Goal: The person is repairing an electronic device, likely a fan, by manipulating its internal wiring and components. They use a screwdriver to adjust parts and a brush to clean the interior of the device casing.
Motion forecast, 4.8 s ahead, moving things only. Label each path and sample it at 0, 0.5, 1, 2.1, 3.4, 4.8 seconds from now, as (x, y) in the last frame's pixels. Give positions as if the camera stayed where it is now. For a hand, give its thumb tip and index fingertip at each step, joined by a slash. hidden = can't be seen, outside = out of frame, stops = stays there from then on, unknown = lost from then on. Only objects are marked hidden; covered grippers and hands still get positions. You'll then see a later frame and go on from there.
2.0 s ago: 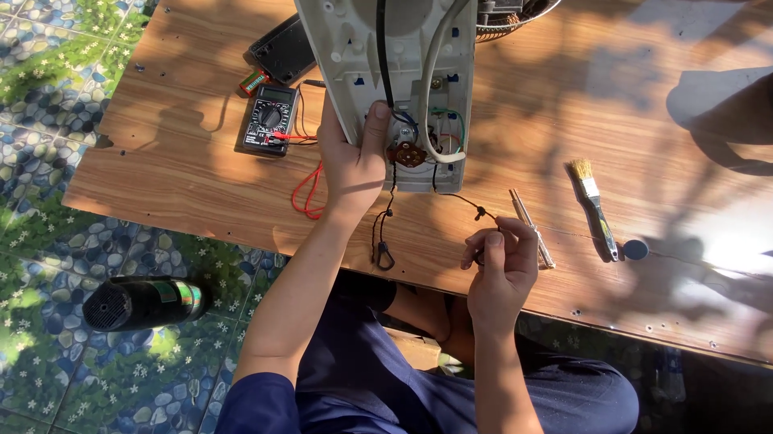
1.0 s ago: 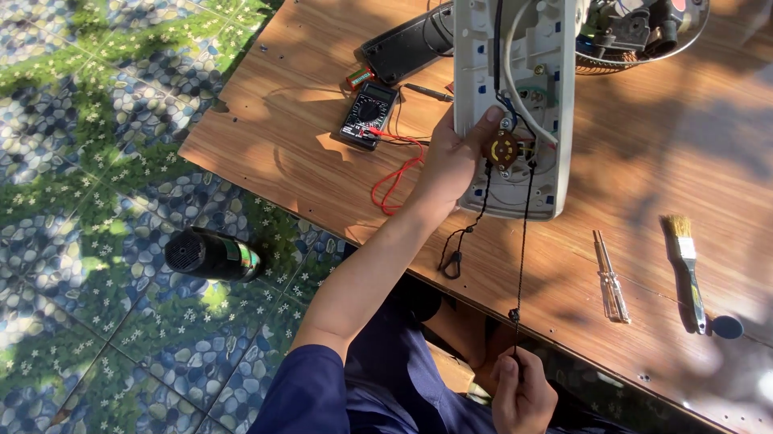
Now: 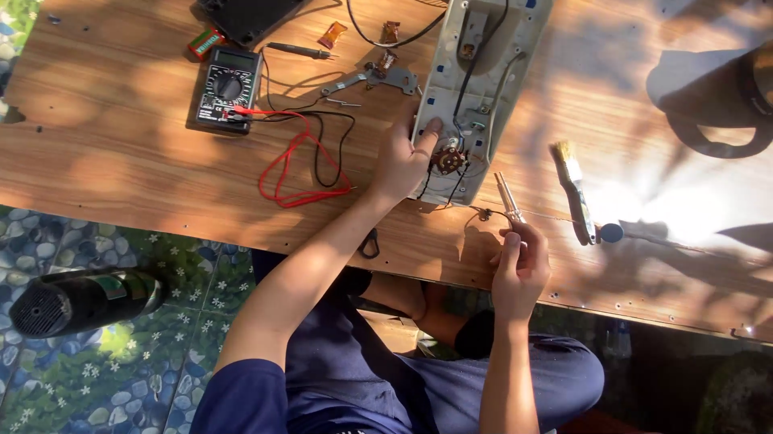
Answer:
white plastic fan base casing: (477, 90) (468, 126) (474, 131) (485, 138) (486, 138) (477, 147)
black pull cord with loop handle: (484, 213) (496, 195) (496, 195) (496, 195) hidden (501, 201)
left hand: (439, 120)/(439, 108) (435, 132)/(434, 126) (428, 133)/(432, 135) (455, 152)/(446, 130) (446, 156)/(429, 144) (437, 133)/(435, 149)
right hand: (516, 234)/(515, 223) (540, 207)/(544, 200) (527, 203)/(531, 193) (485, 157)/(472, 154) (495, 153)/(478, 140) (469, 236)/(478, 231)

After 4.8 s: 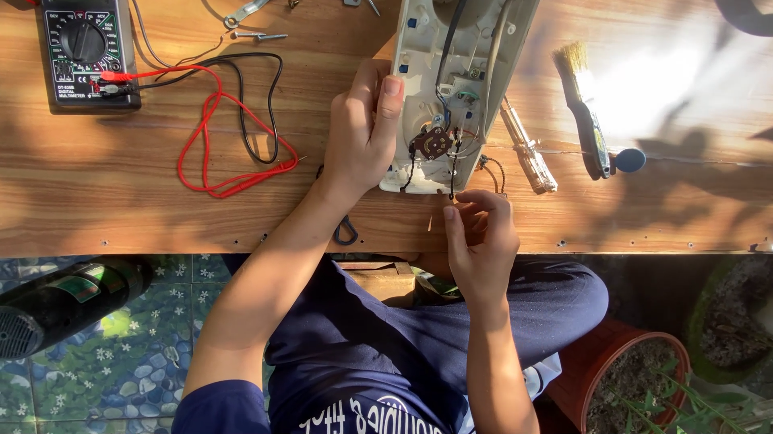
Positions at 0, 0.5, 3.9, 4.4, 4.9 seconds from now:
white plastic fan base casing: (457, 78) (456, 82) (448, 72) (448, 76) (428, 80)
right hand: (455, 207)/(465, 198) (448, 201)/(457, 207) (452, 202)/(459, 214) (447, 198)/(456, 203) (448, 193)/(458, 196)

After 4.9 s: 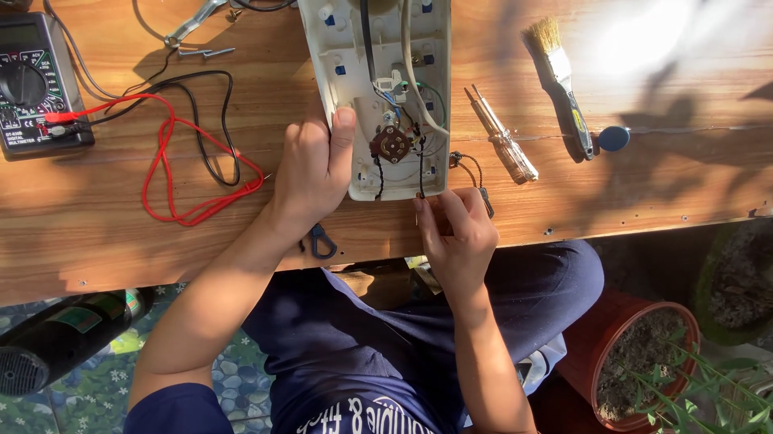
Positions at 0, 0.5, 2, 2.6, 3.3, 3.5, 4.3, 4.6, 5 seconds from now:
white plastic fan base casing: (384, 82) (388, 84) (403, 99) (399, 98) (394, 100) (391, 100) (392, 106) (391, 108) (393, 113)
black pull cord with loop handle: (471, 165) (467, 164) hidden (490, 198) stops
black pull cord with loop handle: (319, 240) (319, 240) (319, 240) (319, 240) (364, 188) (364, 197) (349, 206) (297, 216) (315, 210)
left hand: (334, 113)/(333, 145) (346, 116)/(343, 143) (398, 176)/(320, 81) (388, 181)/(334, 109) (352, 203)/(323, 146) (350, 215)/(327, 187) (339, 228)/(341, 235) (352, 224)/(359, 224) (376, 222)/(375, 202)
right hand: (421, 197)/(431, 199) (436, 195)/(445, 183) (421, 184)/(432, 170) (420, 185)/(430, 171) (428, 202)/(434, 188) (427, 201)/(436, 190) (429, 199)/(436, 187) (430, 197)/(439, 185) (429, 196)/(439, 180)

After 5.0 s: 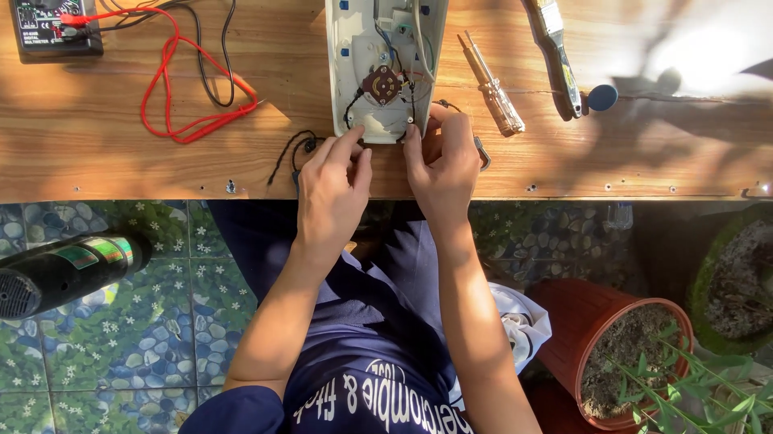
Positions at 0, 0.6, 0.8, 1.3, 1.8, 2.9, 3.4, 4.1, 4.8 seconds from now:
white plastic fan base casing: (385, 39) (378, 40) (384, 43) (388, 41) (394, 37) (395, 35) (394, 32) (392, 27) (386, 22)
black pull cord with loop handle: (307, 143) (286, 139) stops
left hand: (362, 149)/(363, 129) (354, 143)/(322, 105) (348, 142)/(326, 104) (358, 136)/(336, 109) (360, 129)/(336, 113) (353, 129)/(338, 117) (348, 134)/(336, 122) stops
right hand: (416, 128)/(427, 111) (418, 123)/(418, 108) (425, 122)/(424, 108) (429, 117)/(425, 109) (424, 126)/(433, 112) (432, 128)/(440, 112) (434, 125)/(433, 111) (436, 124)/(444, 98) (567, 95)/(576, 71)

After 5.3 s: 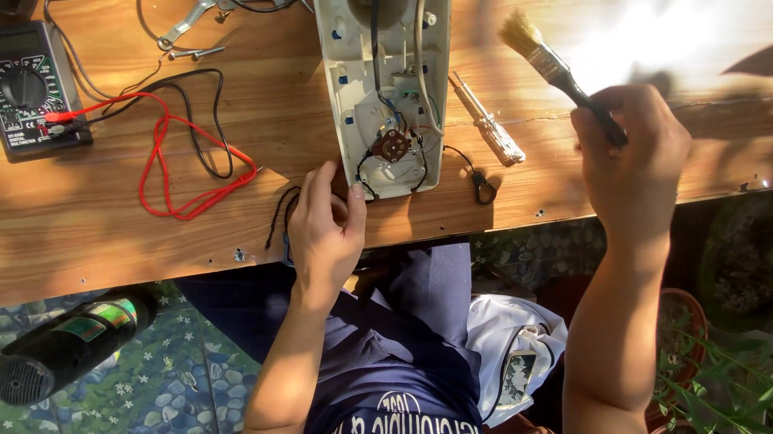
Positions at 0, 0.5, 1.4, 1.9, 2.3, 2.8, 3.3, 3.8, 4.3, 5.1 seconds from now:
white plastic fan base casing: (384, 87) (384, 87) (387, 97) (385, 93) (390, 92) (388, 91) (395, 92) (394, 93) (390, 89) (400, 88)
paintbrush with black handle: (562, 77) (402, 128) (387, 147) (395, 214) (405, 229) (448, 218) (433, 216) (418, 213) (445, 213) (435, 217)
left hand: (355, 188)/(335, 167) (332, 186)/(330, 152) (338, 50)/(330, 67) (338, 45)/(325, 67) (342, 46)/(320, 74) (341, 48)/(328, 67) (344, 48)/(330, 65) (347, 50)/(331, 64) (344, 49)/(331, 63) (355, 49)/(347, 53)
right hand: (582, 115)/(588, 115) (437, 174)/(439, 156) (403, 185)/(398, 164) (399, 226)/(394, 213) (426, 242)/(416, 235) (460, 232)/(451, 231) (464, 232)/(453, 231) (456, 233)/(442, 228) (460, 231)/(446, 227) (464, 238)/(458, 237)

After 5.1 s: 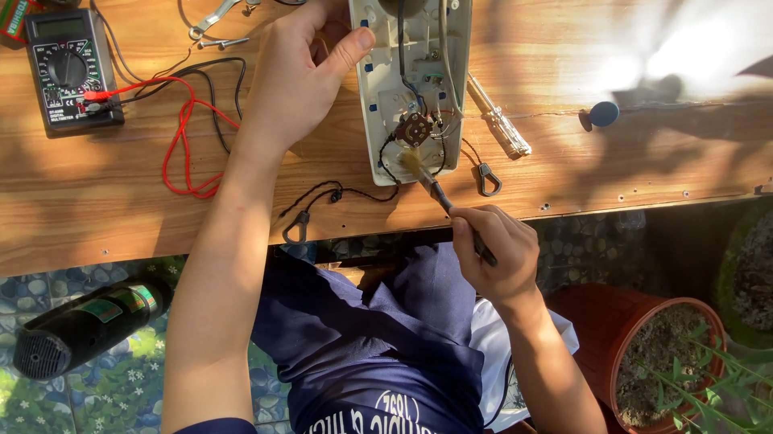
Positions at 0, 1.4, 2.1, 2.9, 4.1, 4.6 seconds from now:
white plastic fan base casing: (411, 72) (425, 63) (435, 65) stops
paintbrush with black handle: (441, 198) (482, 188) (501, 185) (514, 200) (523, 38) (517, 58)
left hand: (369, 33)/(362, 38) (389, 29)/(386, 19) (403, 20)/(396, 19) (403, 20)/(391, 22) (404, 21)/(392, 19) (410, 17)/(397, 18)
right hand: (468, 219)/(463, 218) (493, 196)/(494, 207) (514, 174)/(516, 198) (525, 189)/(534, 223) (574, 34)/(552, 47) (541, 42)/(531, 75)

